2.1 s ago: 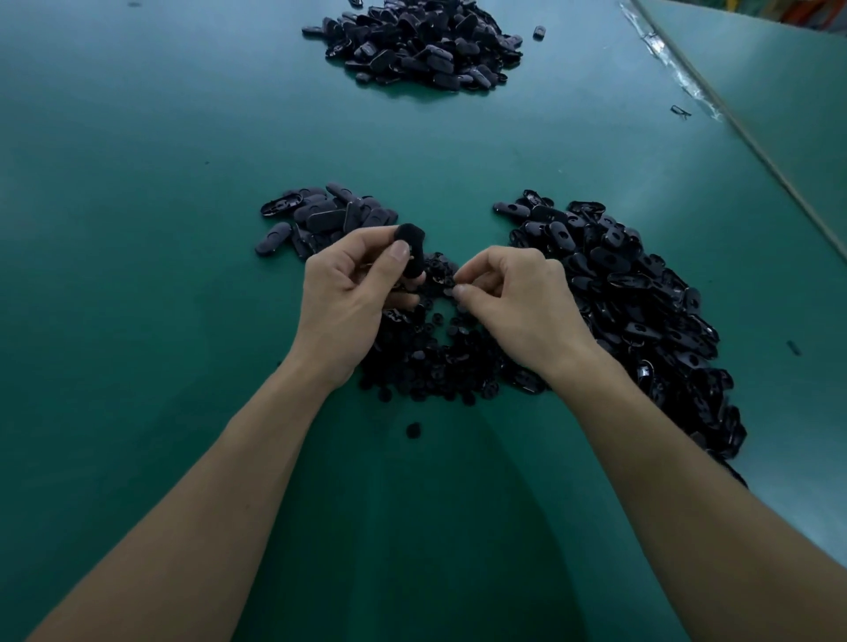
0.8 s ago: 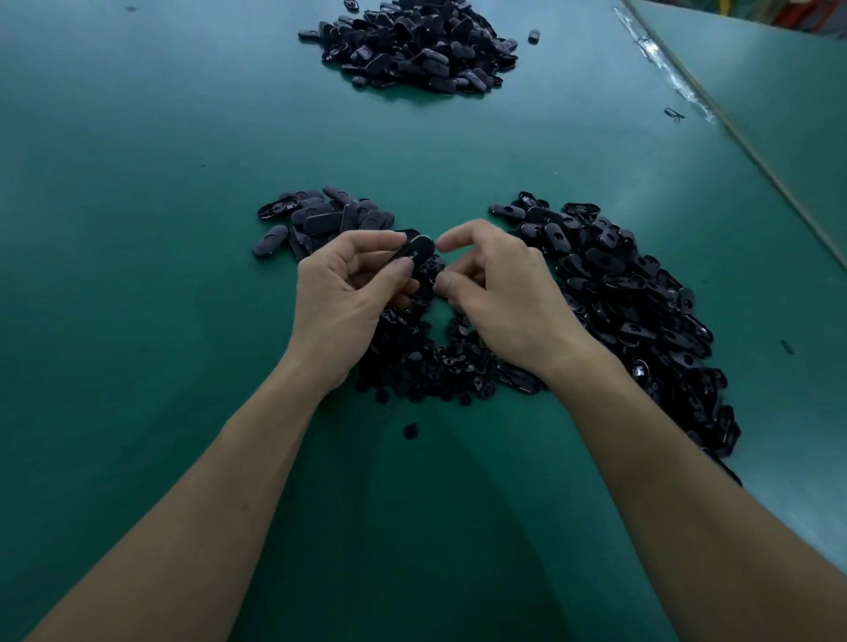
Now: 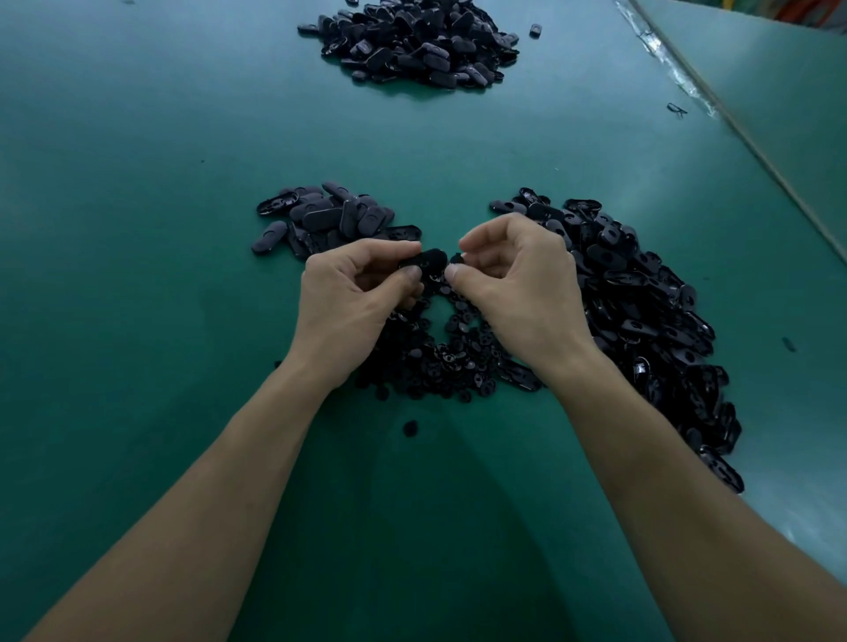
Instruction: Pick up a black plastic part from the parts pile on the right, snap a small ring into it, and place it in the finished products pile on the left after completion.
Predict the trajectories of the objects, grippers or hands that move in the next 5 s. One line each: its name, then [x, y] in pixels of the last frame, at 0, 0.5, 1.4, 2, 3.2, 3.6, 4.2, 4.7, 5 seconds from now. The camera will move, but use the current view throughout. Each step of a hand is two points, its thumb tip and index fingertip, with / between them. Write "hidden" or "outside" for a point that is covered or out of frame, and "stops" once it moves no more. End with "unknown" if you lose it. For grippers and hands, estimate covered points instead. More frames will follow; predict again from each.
black oval plastic part: [426, 263] [421, 266] [423, 267] [424, 270] [412, 267] [420, 262] [420, 265] [406, 251] [354, 215]
small black ring: [455, 259] [436, 264] [438, 258] [440, 262] hidden hidden hidden hidden hidden
left hand: [416, 272]/[420, 247] [419, 277]/[424, 250] [422, 282]/[428, 254] [426, 284]/[428, 255] [420, 277]/[419, 260] [421, 273]/[411, 247] [421, 278]/[414, 254] [401, 257]/[392, 242] [369, 243]/[336, 204]
right hand: [447, 264]/[460, 245] [438, 269]/[435, 258] [438, 263]/[445, 258] [440, 264]/[457, 265] [436, 266]/[432, 264] [433, 271]/[426, 255] [434, 271]/[429, 265] [449, 246]/[441, 239] [541, 248]/[528, 209]

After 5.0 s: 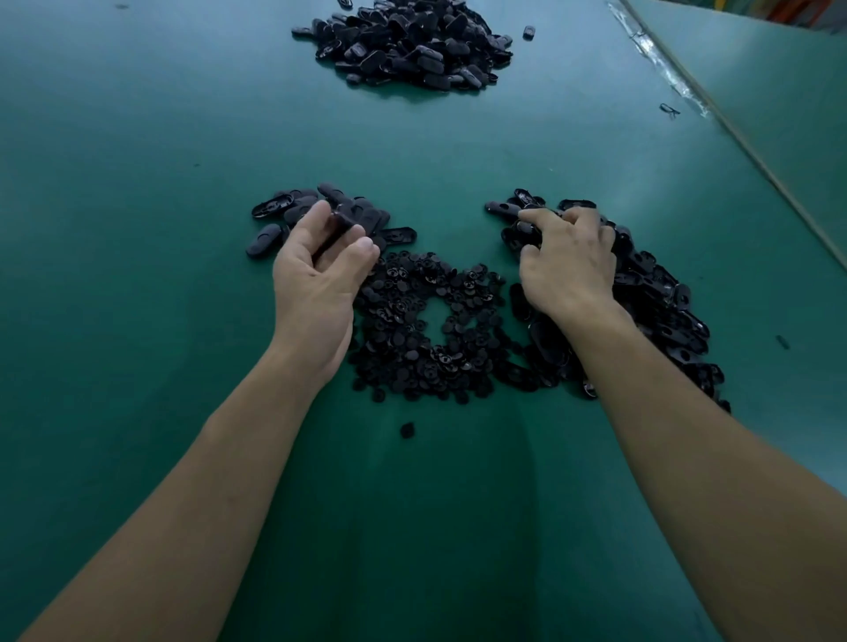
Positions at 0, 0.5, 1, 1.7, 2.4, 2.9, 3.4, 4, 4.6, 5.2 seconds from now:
black oval plastic part: hidden [529, 240] [517, 242] [506, 239] [431, 267] [427, 270] [428, 262] [426, 266] [414, 253] [421, 266]
small black ring: hidden hidden hidden hidden hidden hidden hidden [438, 288] [454, 258] [443, 253]
left hand: [364, 245]/[332, 207] [393, 260]/[392, 235] [407, 268]/[406, 248] [402, 266]/[402, 247] [425, 273]/[427, 257] [408, 262]/[410, 257] [421, 268]/[422, 251] [410, 268]/[418, 246] [403, 261]/[411, 241] [414, 276]/[419, 255]
right hand: [537, 249]/[523, 210] [541, 248]/[528, 219] [518, 248]/[514, 232] [522, 235]/[520, 242] [422, 266]/[444, 240] [438, 275]/[435, 267] [428, 280]/[427, 292] [440, 288]/[440, 285] [453, 265]/[445, 251] [440, 253]/[435, 231]

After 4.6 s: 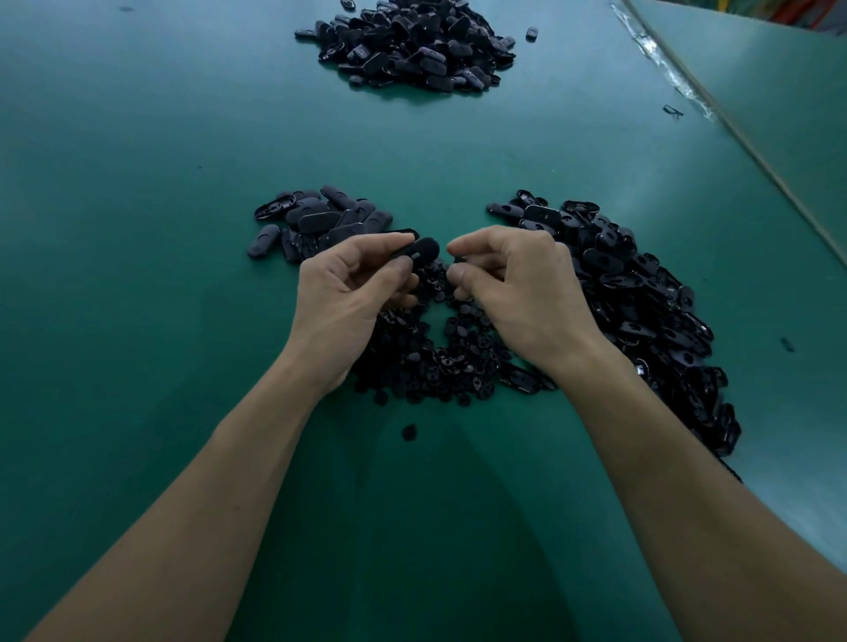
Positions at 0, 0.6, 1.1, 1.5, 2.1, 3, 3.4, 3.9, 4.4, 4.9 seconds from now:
black oval plastic part: [417, 254] [423, 267] [424, 271] [419, 275] [409, 275] [417, 267] [416, 269] [416, 270] [411, 264] [350, 212]
small black ring: [457, 259] [446, 254] [434, 267] hidden hidden hidden hidden hidden hidden hidden
left hand: [406, 262]/[414, 242] [416, 278]/[422, 256] [422, 285]/[427, 264] [422, 287]/[431, 267] [421, 288]/[431, 267] [422, 276]/[410, 249] [422, 280]/[411, 254] [422, 281]/[414, 256] [419, 273]/[406, 256] [373, 248]/[330, 209]
right hand: [456, 266]/[447, 252] [443, 255]/[437, 232] [442, 267]/[429, 259] [442, 270]/[426, 270] [434, 271]/[414, 263] [436, 276]/[424, 259] [436, 276]/[425, 262] [437, 273]/[425, 264] [430, 261]/[419, 253] [488, 245]/[476, 223]

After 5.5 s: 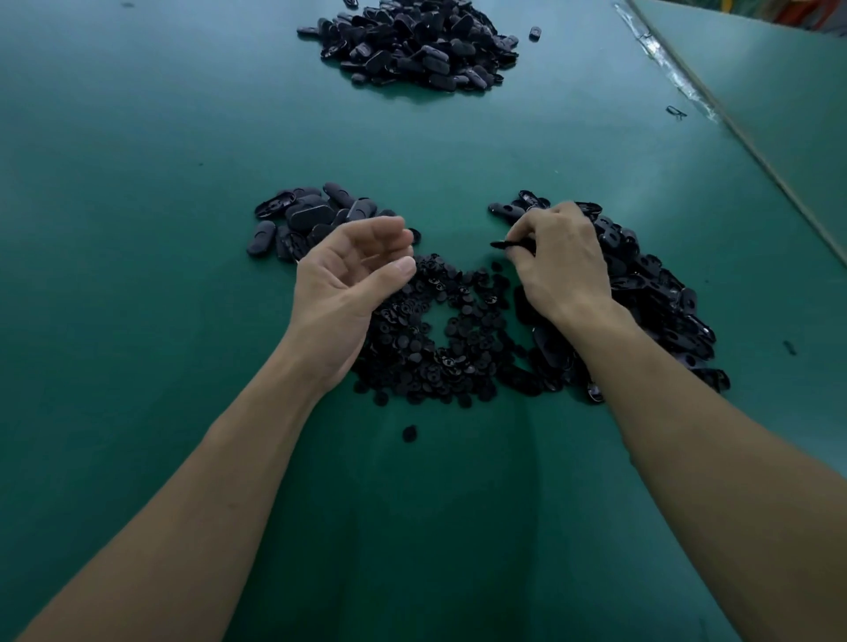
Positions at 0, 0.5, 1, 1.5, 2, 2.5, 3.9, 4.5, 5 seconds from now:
black oval plastic part: [512, 244] [425, 252] [418, 260] [423, 265] [415, 248] [407, 254] [416, 253] [414, 266] [416, 266]
left hand: [409, 266]/[403, 230] [411, 245]/[416, 258] [416, 268]/[420, 249] [409, 252]/[411, 251] [415, 256]/[420, 249] [398, 248]/[404, 242] [408, 267]/[414, 245] [417, 276]/[417, 260] [422, 280]/[421, 260]
right hand: [514, 240]/[512, 234] [419, 255]/[422, 257] [424, 258]/[431, 248] [433, 257]/[437, 263] [428, 263]/[435, 271] [436, 305]/[449, 262] [440, 265]/[435, 253] [428, 256]/[423, 249] [435, 267]/[429, 261]

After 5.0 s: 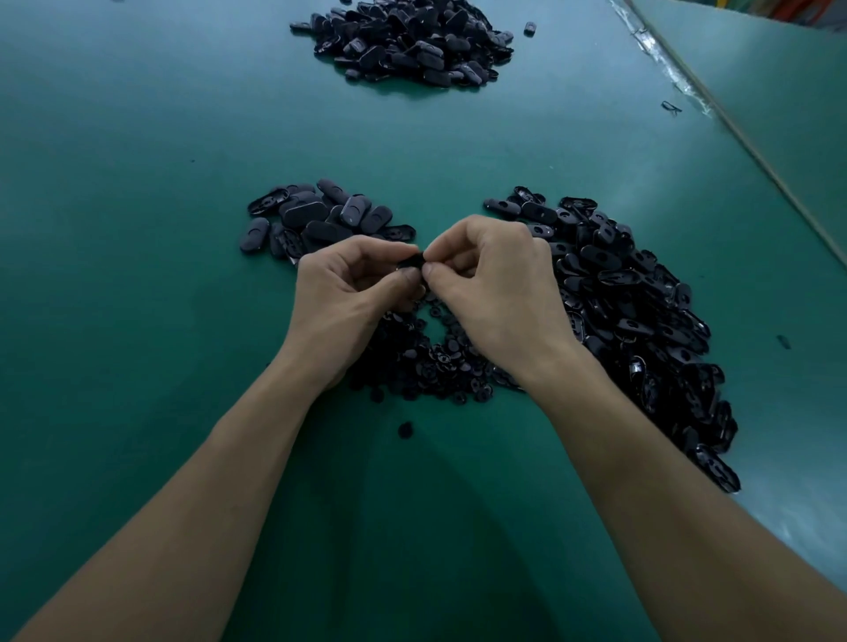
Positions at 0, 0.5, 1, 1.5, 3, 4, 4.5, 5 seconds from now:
black oval plastic part: hidden hidden hidden hidden [516, 241] [422, 254] [423, 262] [417, 253]
left hand: [417, 276]/[415, 256] [414, 272]/[414, 252] [420, 275]/[407, 242] [418, 274]/[408, 248] [380, 258]/[331, 182] [409, 252]/[404, 231] [406, 255]/[412, 244] [399, 252]/[401, 237]
right hand: [429, 263]/[424, 257] [427, 264]/[409, 253] [431, 268]/[421, 254] [430, 267]/[424, 259] [516, 239]/[512, 221] [436, 247]/[435, 245] [424, 265]/[423, 266] [451, 274]/[449, 271]

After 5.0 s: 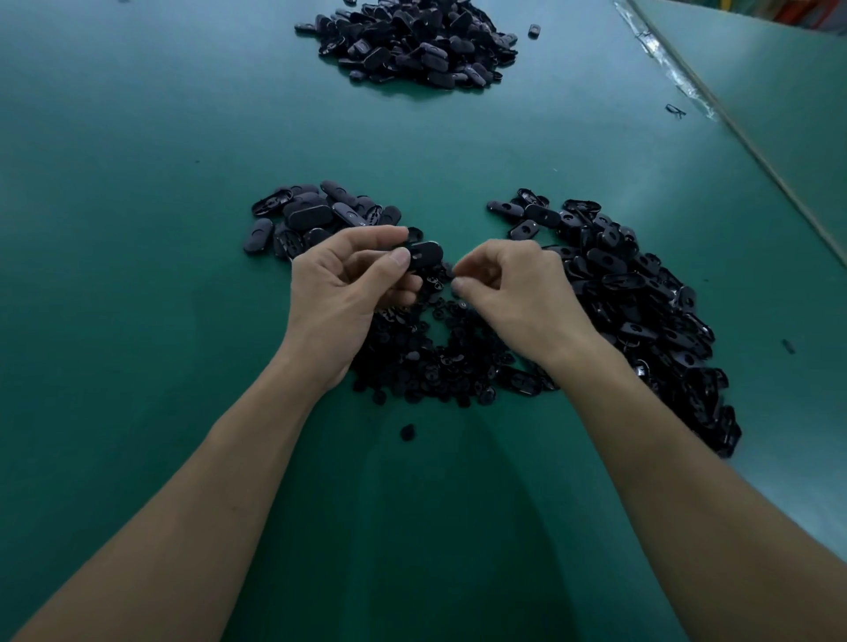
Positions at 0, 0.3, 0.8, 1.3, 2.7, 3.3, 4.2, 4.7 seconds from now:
small black ring: hidden hidden hidden hidden hidden [453, 274] [426, 268] [426, 268]
left hand: [403, 255]/[406, 239] [401, 255]/[405, 242] [403, 257]/[404, 243] [404, 256]/[405, 243] [402, 256]/[403, 243] [400, 257]/[400, 243] [419, 281]/[416, 257] [419, 282]/[417, 263]
right hand: [455, 277]/[453, 274] [444, 294]/[452, 297] [448, 305]/[460, 298] [459, 293]/[451, 284] [456, 310]/[448, 306] [467, 266]/[450, 269] [439, 265]/[422, 261] [436, 264]/[422, 258]

